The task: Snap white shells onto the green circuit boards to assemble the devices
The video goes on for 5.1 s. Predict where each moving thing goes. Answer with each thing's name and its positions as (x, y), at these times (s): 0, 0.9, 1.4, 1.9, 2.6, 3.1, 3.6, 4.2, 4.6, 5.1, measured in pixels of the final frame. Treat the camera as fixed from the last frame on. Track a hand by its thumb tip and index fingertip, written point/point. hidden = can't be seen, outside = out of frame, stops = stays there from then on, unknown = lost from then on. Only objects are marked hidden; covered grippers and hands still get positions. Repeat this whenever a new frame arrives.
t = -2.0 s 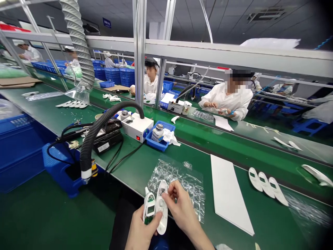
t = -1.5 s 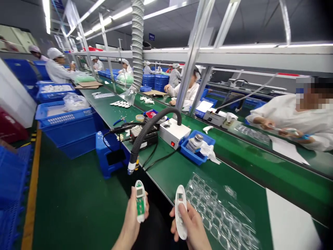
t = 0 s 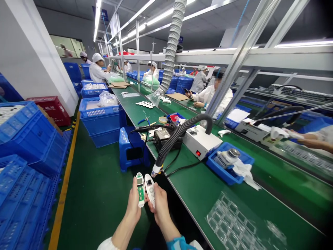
white thermometer body with green circuit board: (140, 190) (174, 225) (192, 237) (200, 239) outside hidden hidden hidden hidden hidden
white front shell with buttons: (150, 191) (207, 249) outside outside outside hidden hidden hidden hidden hidden
left hand: (139, 177)/(144, 188) (158, 203)/(167, 209) (167, 208)/(176, 212) (171, 210)/(181, 213) (225, 248)/(215, 230) unknown
right hand: (155, 180)/(147, 191) (195, 239)/(177, 233) (201, 245)/(182, 240) outside/(188, 232) outside/(206, 236) outside outside outside outside outside

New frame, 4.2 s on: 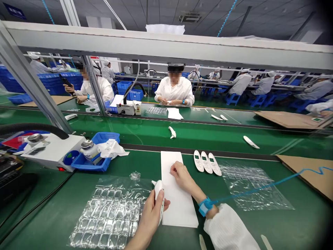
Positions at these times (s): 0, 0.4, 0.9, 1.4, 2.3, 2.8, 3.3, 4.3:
white thermometer body with green circuit board: (158, 198) (141, 219) outside outside (93, 223) (121, 123) stops
white front shell with buttons: (161, 198) (143, 219) outside outside (93, 222) (120, 122) stops
white thermometer body with green circuit board: (172, 133) (172, 133) (172, 133) (172, 133) (172, 133) (172, 133) (122, 146) (89, 210)
white front shell with buttons: (173, 131) (173, 131) (173, 131) (173, 131) (173, 131) (173, 131) (122, 144) (93, 208)
left hand: (163, 188)/(165, 192) (146, 193)/(164, 209) (138, 204)/(152, 214) (138, 207)/(153, 218) (130, 200)/(136, 195) unknown
right hand: (173, 171)/(173, 173) (167, 181)/(170, 188) (148, 201)/(148, 212) (149, 203)/(148, 214) (140, 178)/(143, 184) (146, 132)/(149, 132) (134, 149)/(132, 144) (123, 190)/(129, 204)

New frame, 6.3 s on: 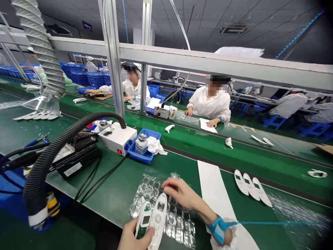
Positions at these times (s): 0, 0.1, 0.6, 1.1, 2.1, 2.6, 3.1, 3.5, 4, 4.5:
white thermometer body with green circuit board: (143, 219) (136, 220) (126, 225) (130, 224) (103, 246) outside outside outside outside outside
white front shell with buttons: (158, 221) (150, 220) (140, 224) (144, 223) (117, 240) (94, 247) outside outside outside outside
small clear display lens: hidden hidden (164, 188) (146, 207) (122, 216) (95, 228) outside outside (64, 237) outside
left hand: (156, 227)/(152, 227) (149, 222)/(146, 224) (140, 226)/(138, 231) (143, 226)/(141, 229) (121, 242)/(117, 241) (31, 237)/(53, 237) outside outside (25, 243)/(51, 240) outside
right hand: (164, 189)/(162, 192) (168, 180)/(166, 185) (165, 184)/(166, 190) (150, 202)/(152, 210) (113, 236)/(116, 241) (102, 223)/outside (34, 241)/outside (24, 243)/outside (71, 235)/outside outside

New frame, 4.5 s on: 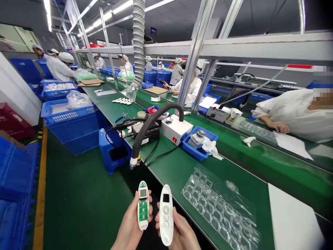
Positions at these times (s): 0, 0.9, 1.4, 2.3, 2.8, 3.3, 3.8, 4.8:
white thermometer body with green circuit board: (143, 205) (156, 208) (150, 207) (182, 220) outside outside (294, 245) outside
white front shell with buttons: (166, 215) (172, 225) (175, 231) (187, 220) outside outside outside outside
small clear display lens: (166, 198) (171, 207) (174, 212) hidden hidden hidden hidden (276, 237)
left hand: (141, 192)/(150, 191) (155, 192)/(164, 196) (149, 193)/(155, 191) (192, 218)/(186, 208) (233, 249)/(222, 238) unknown

